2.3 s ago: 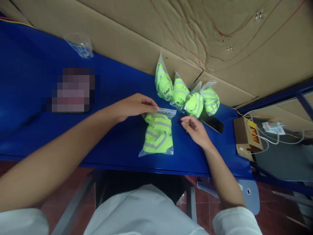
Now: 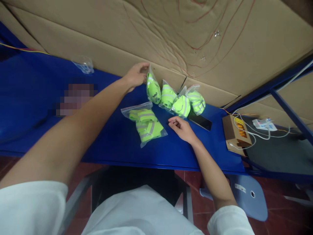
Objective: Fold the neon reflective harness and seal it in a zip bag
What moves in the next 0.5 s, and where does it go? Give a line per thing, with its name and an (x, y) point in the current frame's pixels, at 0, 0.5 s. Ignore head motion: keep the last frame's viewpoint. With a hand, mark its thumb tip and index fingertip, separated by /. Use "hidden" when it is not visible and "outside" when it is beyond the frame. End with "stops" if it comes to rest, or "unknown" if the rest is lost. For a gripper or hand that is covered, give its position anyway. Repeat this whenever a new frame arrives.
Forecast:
zip bag with rolled neon harness: (153, 87) (146, 97)
left hand: (148, 78)/(150, 65) (134, 92)/(130, 89)

